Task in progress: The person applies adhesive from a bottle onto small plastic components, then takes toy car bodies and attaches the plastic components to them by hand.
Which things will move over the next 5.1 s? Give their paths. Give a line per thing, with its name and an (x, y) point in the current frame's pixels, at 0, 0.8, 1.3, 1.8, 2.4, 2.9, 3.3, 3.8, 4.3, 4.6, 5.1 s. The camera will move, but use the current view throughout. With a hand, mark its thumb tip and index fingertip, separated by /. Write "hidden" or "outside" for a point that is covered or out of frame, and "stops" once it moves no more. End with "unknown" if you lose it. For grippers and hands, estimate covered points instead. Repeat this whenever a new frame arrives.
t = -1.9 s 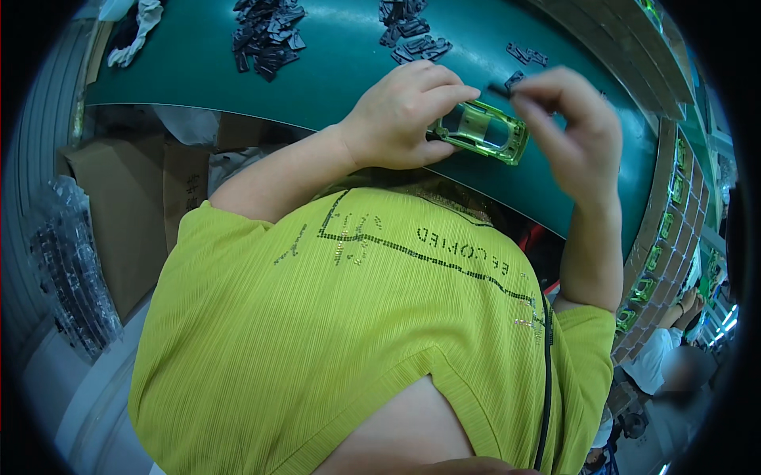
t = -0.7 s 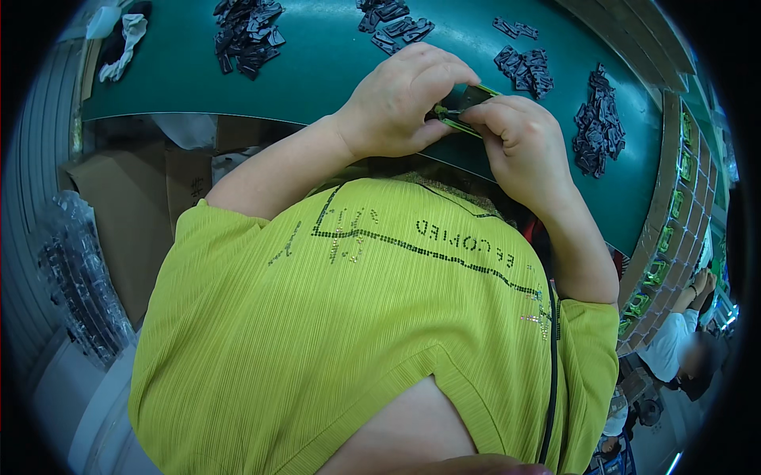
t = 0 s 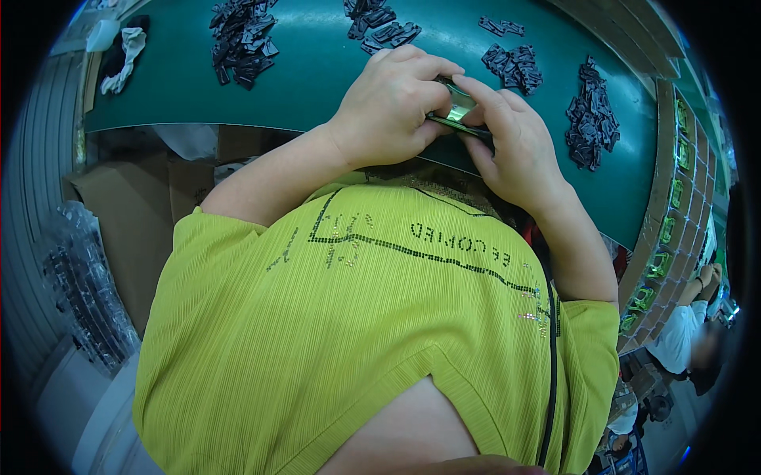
green toy car body: (458, 107) (499, 98) (520, 110) (506, 101) (505, 104) (506, 117) (507, 107) (438, 110) (428, 102) (442, 58) (547, 21)
left hand: (439, 124)/(442, 111) (473, 108)/(471, 96) (519, 43)/(537, 53) (495, 36)/(513, 50) (493, 33)/(512, 50) (502, 55)/(512, 67) (497, 49)/(509, 61) (426, 71)/(434, 71) (407, 63)/(414, 58) (430, 24)/(440, 18) outside
right hand: (474, 132)/(460, 84) (508, 99)/(501, 73) (527, 74)/(530, 62) (525, 69)/(521, 60) (521, 74)/(520, 64) (514, 84)/(518, 78) (510, 79)/(510, 72) (535, 37)/(532, 38) (378, 54)/(355, 36) (409, 290)/(382, 277) (527, 76)/(543, 61)

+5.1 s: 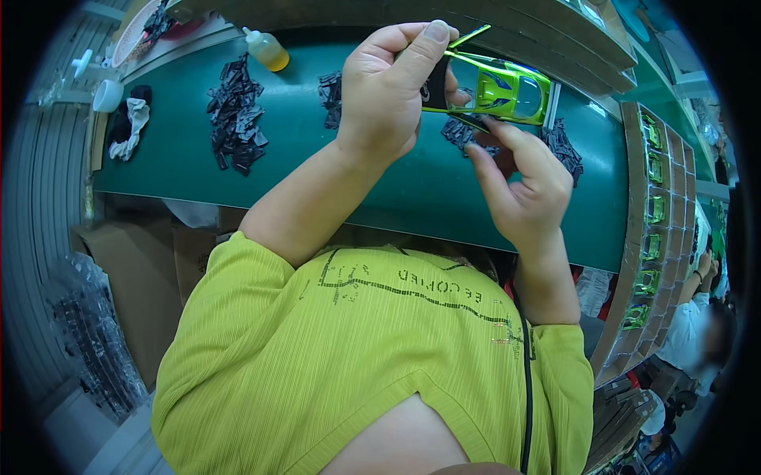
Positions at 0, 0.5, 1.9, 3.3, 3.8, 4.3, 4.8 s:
green toy car body: (485, 89) (471, 99) (475, 125) (591, 10) hidden hidden hidden
green toy car body: hidden hidden outside outside outside (449, 143) (424, 172)
left hand: (431, 29)/(452, 36) (425, 56)/(441, 65) (454, 79)/(463, 86) (449, 79)/(460, 86) (457, 72)/(457, 75) (437, 189)/(442, 109) (419, 173)/(410, 138)
right hand: (476, 145)/(488, 127) (459, 142)/(464, 128) (473, 151)/(484, 93) outside outside/(604, 1) (497, 147)/(493, 127) (507, 143)/(507, 136)

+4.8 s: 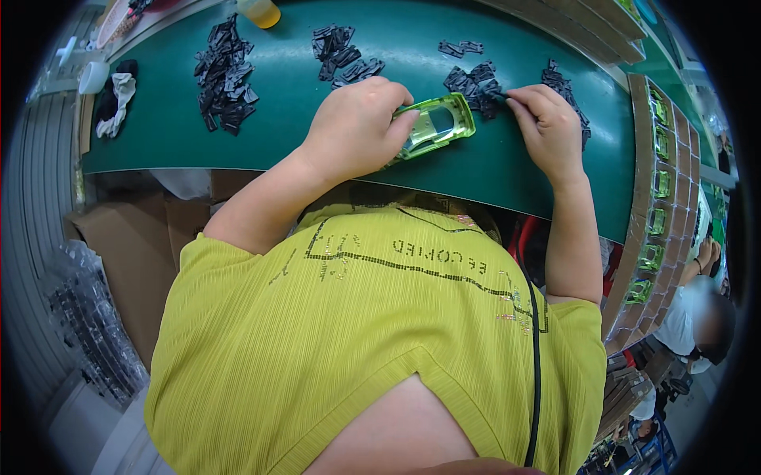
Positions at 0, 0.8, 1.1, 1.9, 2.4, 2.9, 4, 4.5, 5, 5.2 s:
green toy car body: (426, 127) (420, 135) (448, 120) (427, 129) (418, 125) (417, 124) (421, 141) stops
small black plastic panel: hidden (502, 82) (503, 82) (478, 107) (420, 110) (416, 109) hidden hidden hidden hidden
left hand: (420, 128)/(410, 93) (415, 92)/(408, 67) (450, 140)/(466, 87) (418, 145)/(426, 89) (401, 118)/(403, 99) (406, 115)/(404, 98) (411, 124)/(406, 115) (416, 168)/(404, 113) stops
right hand: (513, 102)/(512, 96) (511, 87)/(509, 85) (513, 87)/(509, 85) (494, 113)/(494, 102) (437, 116)/(438, 111) (437, 114)/(437, 109) (441, 127)/(445, 120) (395, 77)/(399, 69) (367, 63)/(363, 55) (369, 50)/(369, 46)

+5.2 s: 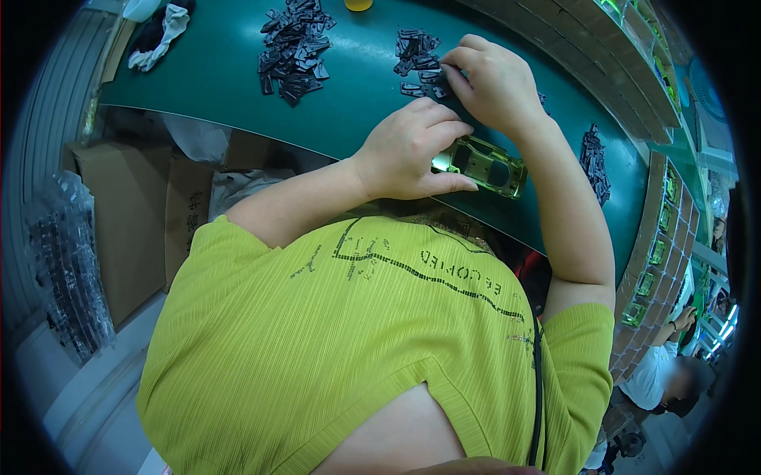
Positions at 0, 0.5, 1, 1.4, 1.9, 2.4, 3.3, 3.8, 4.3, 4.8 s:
green toy car body: (477, 164) (476, 162) (474, 164) (470, 168) (475, 167) (475, 170) (471, 166) (477, 167) (482, 168) (524, 162)
small black plastic panel: hidden hidden (484, 106) (520, 142) (467, 172) (465, 176) (462, 177) hidden hidden hidden
left hand: (467, 186)/(468, 132) (465, 161)/(457, 119) (470, 112)/(469, 99) (448, 168)/(485, 130) (449, 171)/(487, 142) (449, 173)/(483, 146) (451, 175)/(460, 165) (453, 174)/(459, 169) (455, 177)/(462, 168) (515, 160)/(510, 151)
right hand: (448, 68)/(448, 63) (447, 71)/(443, 64) (493, 115)/(504, 97) (522, 148)/(519, 142) (482, 183)/(483, 175) (487, 189)/(481, 181) (482, 182)/(481, 177) (475, 190)/(478, 156) (483, 187)/(481, 140) (530, 179)/(549, 118)

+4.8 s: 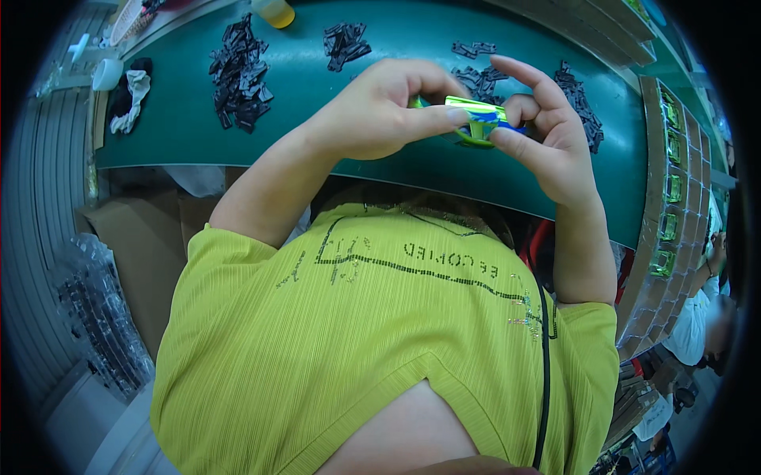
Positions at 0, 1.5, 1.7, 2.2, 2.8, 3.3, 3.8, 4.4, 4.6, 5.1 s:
green toy car body: (472, 120) (493, 135) (495, 136) (480, 65) (466, 51) (472, 46) (464, 31) (480, 49) (476, 39) (497, 52)
left hand: (463, 121)/(460, 113) (481, 69)/(492, 88) (478, 71)/(489, 89) (453, 26)/(452, 26) (439, 19)/(425, 9) (453, 22)/(452, 23) (438, 1)/(445, 13) (443, 11)/(456, 25) (439, 6)/(454, 16) (478, 34)/(476, 22)
right hand: (491, 137)/(491, 63) (493, 99)/(491, 86) (487, 103)/(488, 89) (551, 69)/(555, 58) (476, 88)/(480, 74) (482, 79)/(485, 66) (468, 81)/(474, 71) (467, 94)/(473, 78) (484, 100)/(473, 81) (491, 81)/(484, 100)

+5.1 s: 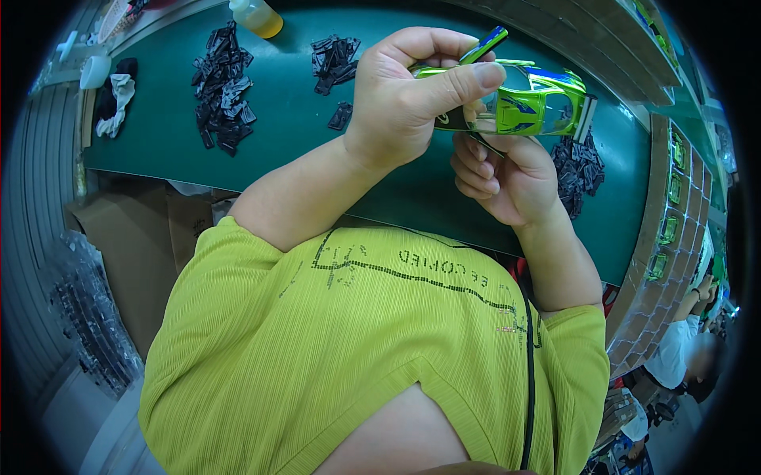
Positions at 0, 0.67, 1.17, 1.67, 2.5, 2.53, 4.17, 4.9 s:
green toy car body: (505, 101) (486, 80) (473, 114) (471, 103) outside outside hidden hidden
green toy car body: hidden hidden hidden outside outside outside (424, 154) (426, 154)
small black plastic panel: hidden hidden hidden hidden (466, 79) (466, 79) (468, 68) (416, 148)
left hand: (487, 78)/(487, 59) (453, 32)/(470, 43) (467, 50)/(472, 75) (454, 32)/(457, 63) (424, 32)/(442, 37) (423, 33)/(441, 37) (392, 187)/(420, 121) (399, 151)/(406, 133)
right hand: (493, 126)/(482, 147) (471, 129)/(484, 119) (465, 151)/(484, 71) (476, 130)/(488, 84) (642, 29)/outside (638, 29)/outside (478, 76)/(482, 73) (440, 154)/(437, 147)

